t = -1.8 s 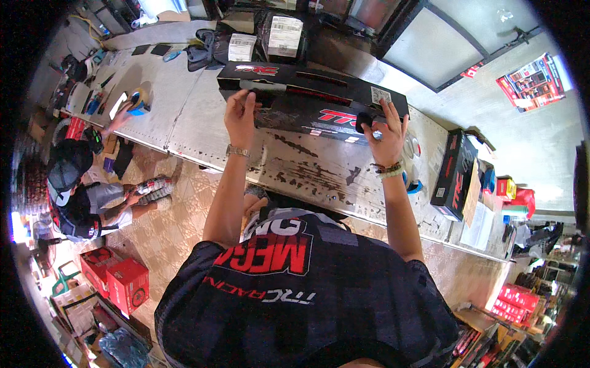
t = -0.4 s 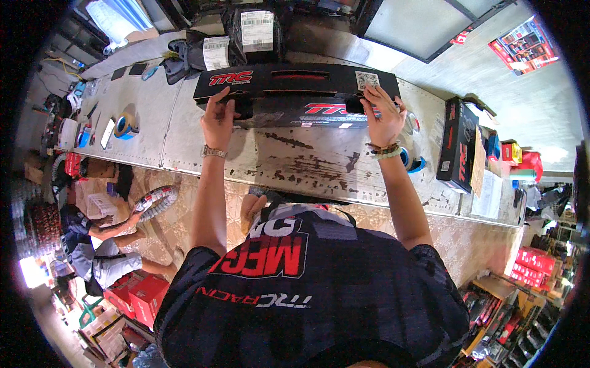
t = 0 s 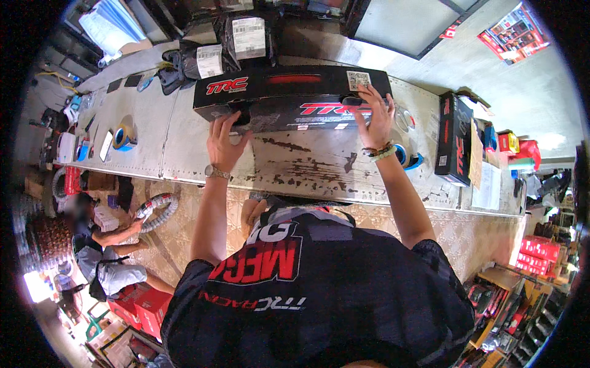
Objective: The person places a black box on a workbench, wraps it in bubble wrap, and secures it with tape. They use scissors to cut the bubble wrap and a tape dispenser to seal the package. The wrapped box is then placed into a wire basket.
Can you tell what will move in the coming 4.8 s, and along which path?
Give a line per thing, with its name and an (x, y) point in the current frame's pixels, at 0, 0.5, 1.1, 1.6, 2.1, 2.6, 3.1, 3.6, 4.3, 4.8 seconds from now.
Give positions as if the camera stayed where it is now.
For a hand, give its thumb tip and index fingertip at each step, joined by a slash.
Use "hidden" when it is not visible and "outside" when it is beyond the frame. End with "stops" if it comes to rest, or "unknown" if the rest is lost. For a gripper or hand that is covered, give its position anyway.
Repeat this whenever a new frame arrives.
blue tape dispenser: (406, 156) (406, 156) (406, 156) (406, 156) (397, 157) (359, 176) (362, 196) (367, 191) (378, 152) (379, 147)
left hand: (242, 129)/(238, 111) (239, 115)/(241, 103) (239, 105)/(234, 63) (243, 126)/(238, 88) (425, 323)/(436, 305) (385, 156)/(377, 132) (343, 169)/(349, 167) (354, 156)/(353, 163) (355, 83)/(352, 83) (334, 108)/(359, 87)
right hand: (356, 108)/(360, 95) (349, 109)/(352, 101) (351, 99)/(361, 76) (351, 109)/(366, 79) (392, 158)/(411, 174) (352, 184)/(369, 166) (361, 219)/(370, 201) (366, 217)/(376, 206) (374, 164)/(373, 168) (376, 153)/(371, 156)

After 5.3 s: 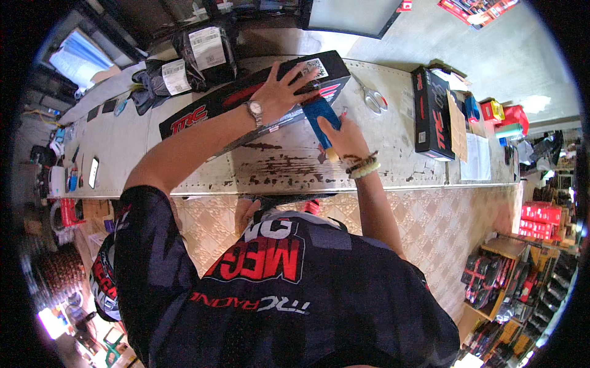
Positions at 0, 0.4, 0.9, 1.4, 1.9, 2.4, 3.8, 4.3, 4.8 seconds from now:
large black TRC Racing box: (254, 104) (254, 104) (254, 104) (254, 104) (254, 104) (259, 106) (267, 140) (255, 125) (255, 125)
blue tape dispenser: (323, 121) (305, 184) (252, 206) (222, 174) (226, 188) (238, 179) (389, 153) stops
black bubble wrap sheet: hidden (254, 203) (254, 203) (254, 203) (254, 203) (254, 203) (254, 203) (254, 203) (292, 226)
left hand: (292, 103)/(317, 92) (303, 153)/(305, 138) (236, 173)/(246, 174) (198, 107)/(197, 90) (206, 142)/(218, 115) (209, 142)/(227, 130) (185, 177)/(181, 184) (237, 237)/(230, 234) (262, 265)/(267, 270)
right hand: (320, 122)/(334, 131) (307, 185)/(317, 178) (271, 224)/(278, 206) (233, 179)/(243, 172) (240, 198)/(253, 196) (234, 181)/(255, 178) (318, 183)/(346, 150) (311, 219)/(306, 206) (292, 256)/(287, 254)

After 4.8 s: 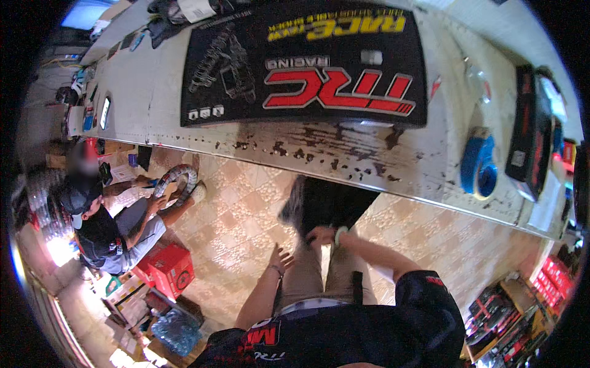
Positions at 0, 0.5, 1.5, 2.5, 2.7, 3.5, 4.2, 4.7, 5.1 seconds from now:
black bubble wrap sheet: (324, 207) (210, 242) (552, 278) (284, 174) (284, 118) (291, 80) (265, 91) (255, 95) (259, 91)
left hand: (276, 242)/(282, 248) (250, 221)/(243, 211) unknown
right hand: (314, 246)/(308, 240) (369, 223)/(345, 224) unknown

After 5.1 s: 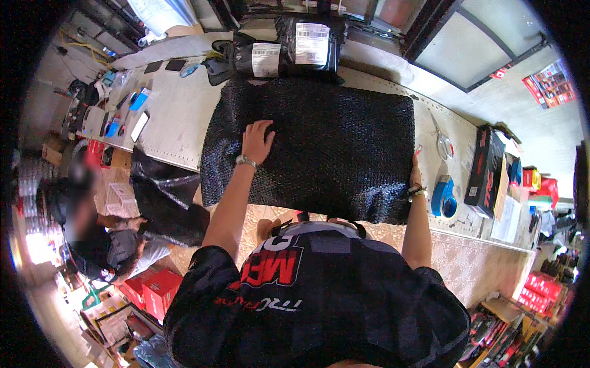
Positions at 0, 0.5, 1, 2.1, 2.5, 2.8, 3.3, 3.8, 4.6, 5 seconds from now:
black bubble wrap sheet: (312, 149) (315, 151) (316, 152) (319, 338) (331, 336) (329, 352) (337, 329) (351, 315) (356, 309) (347, 317)
left hand: (272, 132)/(270, 120) (274, 108)/(282, 80) (272, 110)/(262, 88) (254, 319)/(261, 313) (268, 336)/(276, 344) (310, 362)/(308, 358) (342, 299)/(337, 281) (339, 297)/(328, 276) (337, 304)/(333, 296) (317, 307)/(307, 294)
right hand: (411, 156)/(408, 154) (302, 235)/(299, 232) (290, 210)/(290, 206) (391, 361)/(405, 360) (421, 358)/(428, 354) (400, 366)/outside outside outside outside outside

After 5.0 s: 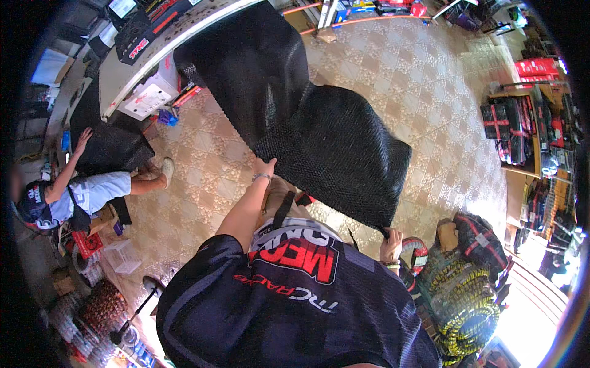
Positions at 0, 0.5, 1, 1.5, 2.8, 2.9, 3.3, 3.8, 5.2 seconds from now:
black bubble wrap sheet: (309, 133) (299, 136) (296, 137) (287, 143) (172, 95) (173, 95) (179, 90) (222, 73) (179, 26)
left hand: (276, 157)/(258, 154) (266, 152)/(246, 154) (262, 150)/(251, 156) (254, 116)/(264, 113) (120, 151)/(129, 134) (119, 151)/(127, 134) (116, 159)/(119, 143) (163, 165)/(165, 159) (130, 58)/(127, 60)
right hand: (389, 237)/(387, 228) (378, 243)/(384, 239) (385, 250)/(380, 243) (338, 241)/(332, 234) (265, 28)/(251, 39) (245, 59)/(241, 53) (220, 73)/(217, 72) (247, 30)/(248, 27) outside

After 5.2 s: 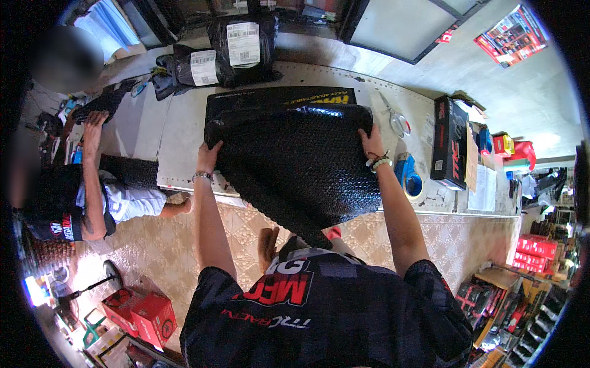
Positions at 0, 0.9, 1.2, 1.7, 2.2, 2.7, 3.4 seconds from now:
black bubble wrap sheet: (295, 166) (291, 249) (300, 264) (291, 217) (287, 163) (287, 166) (300, 170)
left hand: (219, 142)/(214, 135) (250, 293)/(250, 289) (227, 294)/(228, 285) (194, 232)/(190, 221) (205, 151)/(199, 141) (213, 158)/(188, 144) (274, 147)/(246, 139)
right hand: (359, 129)/(369, 120) (341, 254)/(344, 236) (342, 257)/(344, 236) (359, 175)/(367, 151) (358, 117)/(364, 104) (324, 137)/(327, 117) (371, 128)/(374, 116)

